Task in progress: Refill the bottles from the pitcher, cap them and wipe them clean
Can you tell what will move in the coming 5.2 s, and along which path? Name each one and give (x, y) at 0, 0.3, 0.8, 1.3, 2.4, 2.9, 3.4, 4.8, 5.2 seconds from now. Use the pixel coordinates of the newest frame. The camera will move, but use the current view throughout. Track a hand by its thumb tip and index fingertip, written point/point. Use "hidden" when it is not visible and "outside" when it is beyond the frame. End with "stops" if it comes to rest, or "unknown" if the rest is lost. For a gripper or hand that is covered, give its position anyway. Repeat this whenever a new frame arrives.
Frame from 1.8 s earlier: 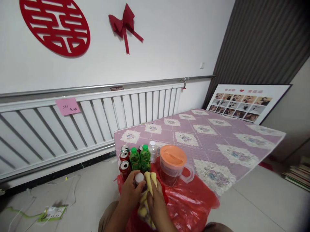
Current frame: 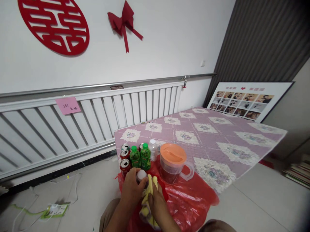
yellow cloth: (149, 198) (149, 201) (149, 188) (149, 188) (147, 179) (150, 197) (139, 171) hidden (149, 180)
left hand: (143, 177)/(141, 172) (141, 179)/(142, 165) (142, 179)/(142, 170) (142, 178)/(141, 171) (142, 178)/(143, 168) (142, 178)/(141, 168) unknown
right hand: (151, 192)/(150, 176) (152, 193)/(152, 177) (150, 187)/(149, 171) (150, 186)/(149, 171) (148, 186)/(147, 170) (153, 191)/(151, 176) (144, 179)/(134, 172) unknown

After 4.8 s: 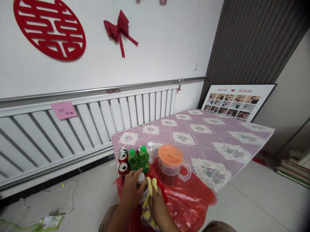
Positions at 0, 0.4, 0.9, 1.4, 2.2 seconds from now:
yellow cloth: hidden (147, 184) (146, 199) (149, 202) (169, 193)
left hand: (142, 181)/(142, 169) (141, 181)/(140, 170) (139, 184)/(138, 173) stops

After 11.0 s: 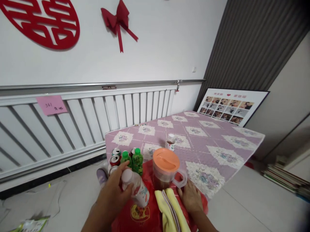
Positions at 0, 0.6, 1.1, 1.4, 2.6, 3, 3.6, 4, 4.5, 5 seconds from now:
empty clear plastic bottle: (137, 189) (137, 199) (138, 197) (138, 195) hidden hidden (138, 195) stops
white bottle cap: (127, 175) (136, 190) (137, 189) (136, 188) (136, 188) (136, 189) (136, 188) (135, 187) (136, 187) (142, 185)
left hand: (128, 182)/(128, 162) (139, 199)/(135, 180) (143, 197)/(141, 187) (141, 191)/(141, 189) unknown
right hand: (180, 187)/(182, 178) (202, 187)/(203, 182) (138, 194)/(141, 180) (134, 192)/(137, 185) (136, 194)/(136, 179) (137, 191)/(137, 187) (137, 191)/(142, 173) (136, 192)/(138, 174) (136, 192)/(141, 173) (142, 187)/(146, 173)

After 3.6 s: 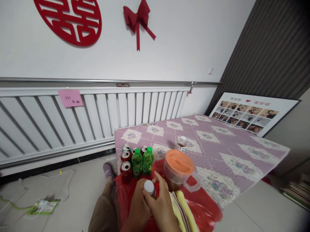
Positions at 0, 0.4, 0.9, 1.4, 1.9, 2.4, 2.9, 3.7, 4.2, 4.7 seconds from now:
yellow cloth: (183, 212) (183, 212) (183, 212) (183, 212) (183, 212) (183, 212) (189, 219) (207, 230) (217, 193) (213, 192)
white bottle cap: (149, 186) (149, 186) (149, 186) (156, 184) (195, 212) (202, 194) (202, 197) (202, 197) (202, 197) hidden
right hand: (149, 189)/(154, 173) (149, 191)/(151, 173) (148, 190)/(153, 172) (155, 187)/(158, 174) (191, 211)/(188, 200) (200, 195)/(200, 190) (189, 210)/(192, 196) outside/(198, 217) (214, 206)/(210, 192) (207, 199)/(208, 188)

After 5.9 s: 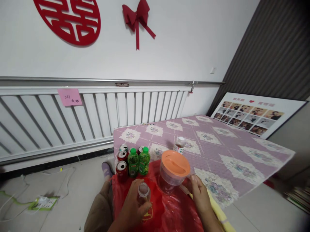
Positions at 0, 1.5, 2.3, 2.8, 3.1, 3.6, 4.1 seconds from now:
clear pitcher with orange lid: (173, 172) (171, 170) (178, 190) (171, 192) (169, 192) (167, 189) (165, 187)
right hand: (190, 175)/(185, 179) (185, 166)/(185, 174) (198, 173)/(206, 189) (186, 175)/(192, 189) (182, 174)/(190, 186) (177, 170)/(188, 182) (173, 172)/(186, 181)

